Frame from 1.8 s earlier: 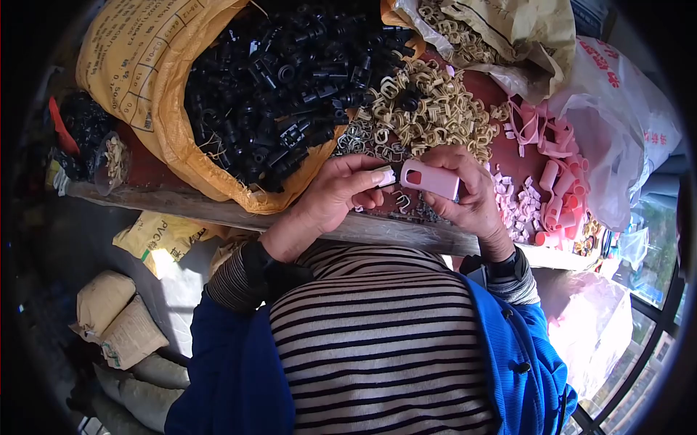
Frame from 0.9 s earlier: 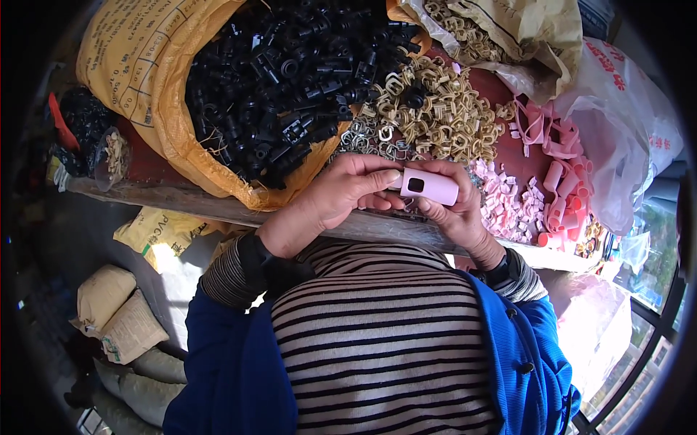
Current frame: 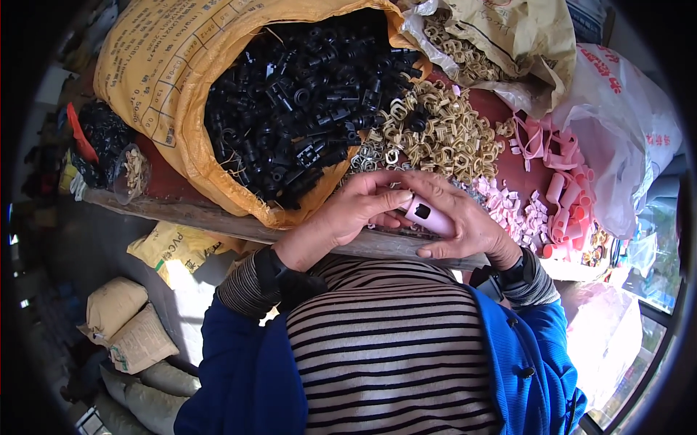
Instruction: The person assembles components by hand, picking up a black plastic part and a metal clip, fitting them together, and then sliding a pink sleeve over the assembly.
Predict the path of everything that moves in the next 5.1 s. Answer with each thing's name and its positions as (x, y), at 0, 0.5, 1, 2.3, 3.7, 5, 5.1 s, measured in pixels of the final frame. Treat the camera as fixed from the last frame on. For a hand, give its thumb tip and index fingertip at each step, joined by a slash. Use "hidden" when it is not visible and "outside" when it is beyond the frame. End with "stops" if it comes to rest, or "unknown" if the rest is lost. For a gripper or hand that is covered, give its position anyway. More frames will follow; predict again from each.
pink plastic sleeve with window: (429, 217) (428, 214) (428, 208) (410, 221) hidden hidden hidden
left hand: (405, 190)/(414, 183) (409, 209)/(417, 182) (410, 201)/(415, 172) (431, 152)/(439, 128) (322, 131)/(327, 107) (387, 190)/(394, 186) (394, 198)/(401, 187)
right hand: (418, 251)/(407, 181) (424, 238)/(407, 181) (421, 234)/(405, 174) (405, 252)/(391, 208) (581, 222)/(595, 214) (421, 201)/(420, 196) (421, 198)/(417, 200)

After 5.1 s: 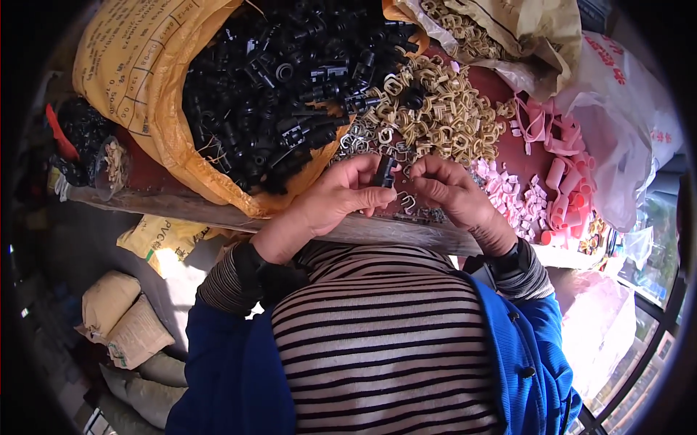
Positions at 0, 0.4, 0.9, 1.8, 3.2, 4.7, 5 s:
black plastic part: (383, 174) (386, 159) (376, 168) (392, 170) (359, 149) (370, 139) (338, 132)
left hand: (389, 183)/(396, 170) (399, 175)/(400, 166) (396, 177)/(393, 174) (379, 167)/(394, 157) (345, 150)/(356, 148) (359, 145)/(370, 136) (325, 140)/(338, 130)
right hand: (418, 182)/(414, 184) (414, 177)/(406, 180) (407, 171)/(399, 178) (408, 183)/(406, 173) (383, 165)/(384, 159) (390, 150)/(396, 154) (380, 143)/(384, 147)

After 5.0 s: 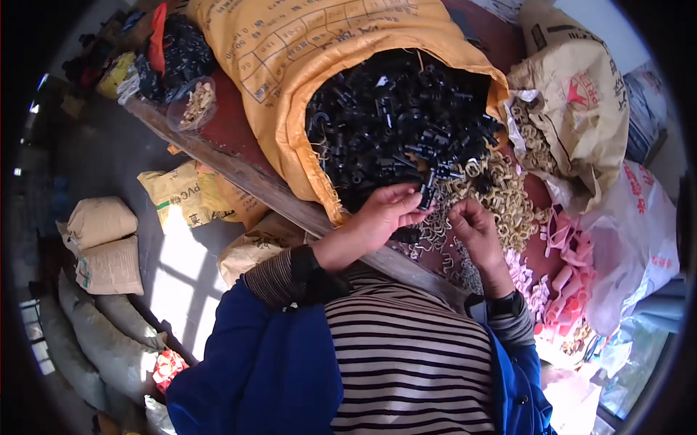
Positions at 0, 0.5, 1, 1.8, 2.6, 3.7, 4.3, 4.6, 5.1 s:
black plastic part: (427, 192) (435, 210) (438, 209) (442, 217) (439, 223) (436, 216) (450, 229) (448, 227) (437, 252)
beige plastic ring clip: hidden hidden hidden hidden hidden hidden (453, 247) (468, 242) (450, 251)
left hand: (415, 194)/(426, 191) (422, 208)/(433, 204) (423, 211)/(435, 203) (425, 216)/(440, 211) (429, 225)/(439, 225) (422, 216)/(432, 217) (435, 227)/(448, 228) (434, 225)/(444, 227) (437, 234)/(440, 249)
right hand: (452, 215)/(452, 219) (458, 222)/(455, 226) (450, 228)/(451, 227) (455, 231)/(459, 231) (442, 236)/(452, 234) (480, 239)/(482, 230) (460, 251)/(450, 240) (469, 247)/(462, 235) (451, 265)/(453, 239)

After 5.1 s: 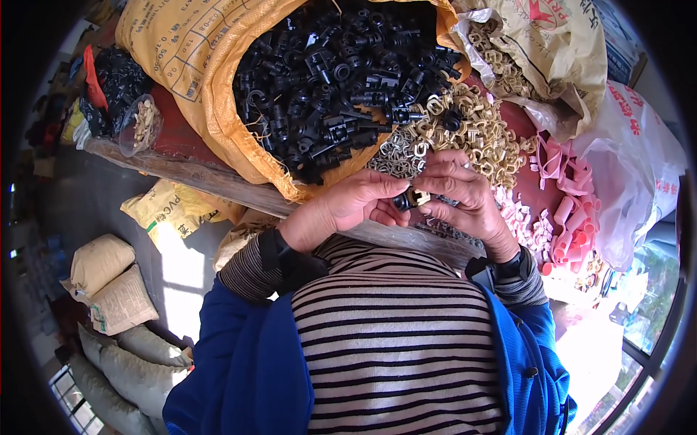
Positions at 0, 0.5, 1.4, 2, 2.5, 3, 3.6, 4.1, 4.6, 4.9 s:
black plastic part: (406, 200) (410, 189) (417, 178) (421, 169) (419, 171) (418, 173) (409, 172) (415, 178) stops
beige plastic ring clip: (419, 197) (404, 195) (414, 186) (417, 180) hidden hidden hidden hidden hidden hidden
small pink button: hidden hidden (495, 188) (462, 187) (425, 185) (412, 177) (402, 178) (407, 184) stops
left hand: (401, 180)/(411, 196) (404, 191)/(413, 190) (406, 180)/(412, 173) (410, 175)/(416, 167) (416, 180)/(427, 182) (409, 170)/(419, 177) (398, 168)/(407, 167) (402, 177)/(413, 176) (398, 174)/(409, 172) (397, 175)/(408, 173)
right hand: (425, 212)/(419, 182) (482, 194)/(486, 181) (500, 191)/(496, 180) (431, 185)/(432, 178) (426, 193)/(428, 173) (497, 94)/(502, 93) (517, 143)/(518, 143) (563, 173)/(564, 172) (531, 164)/(539, 154) (520, 185)/(524, 162)

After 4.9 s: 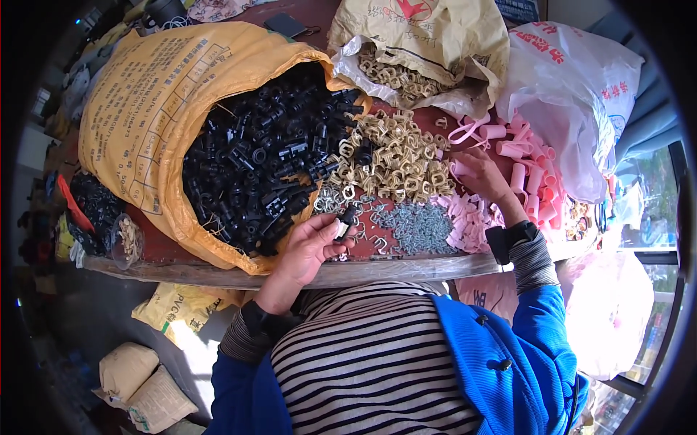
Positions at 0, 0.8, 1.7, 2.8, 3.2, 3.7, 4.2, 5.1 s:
black plastic part: (346, 221) (341, 222) hidden (348, 221) (365, 225) (364, 228) hidden hidden
small pink button: (341, 228) (337, 228) hidden (343, 228) (361, 228) hidden hidden hidden
pink plastic sleeve with window: (462, 169) (459, 156) (458, 165) (495, 187) (391, 217) (388, 225) (385, 231) hidden
right hand: (462, 177)/(458, 154) (454, 172)/(448, 155) (453, 179)/(447, 164) (491, 195)/(492, 183) (384, 238)/(385, 206) (379, 244)/(379, 211) (385, 265)/(356, 211) (629, 222)/(639, 218)

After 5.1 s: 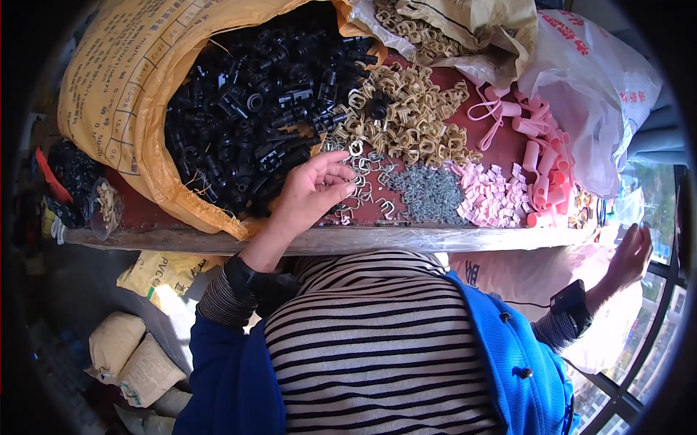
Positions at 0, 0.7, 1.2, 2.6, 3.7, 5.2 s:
black plastic part: hidden (323, 205) (323, 205) hidden (350, 157) (356, 162)
left hand: (351, 186)/(348, 153) (302, 167)/(296, 147) (317, 169)/(312, 152) (357, 189)/(349, 171) (339, 168)/(341, 153) (342, 165)/(359, 154)
right hand: (635, 227)/(644, 225) (413, 205)/(411, 199) (404, 195)/(399, 189) (392, 160)/(392, 162) (375, 166)/(373, 137) (388, 161)/(380, 117)

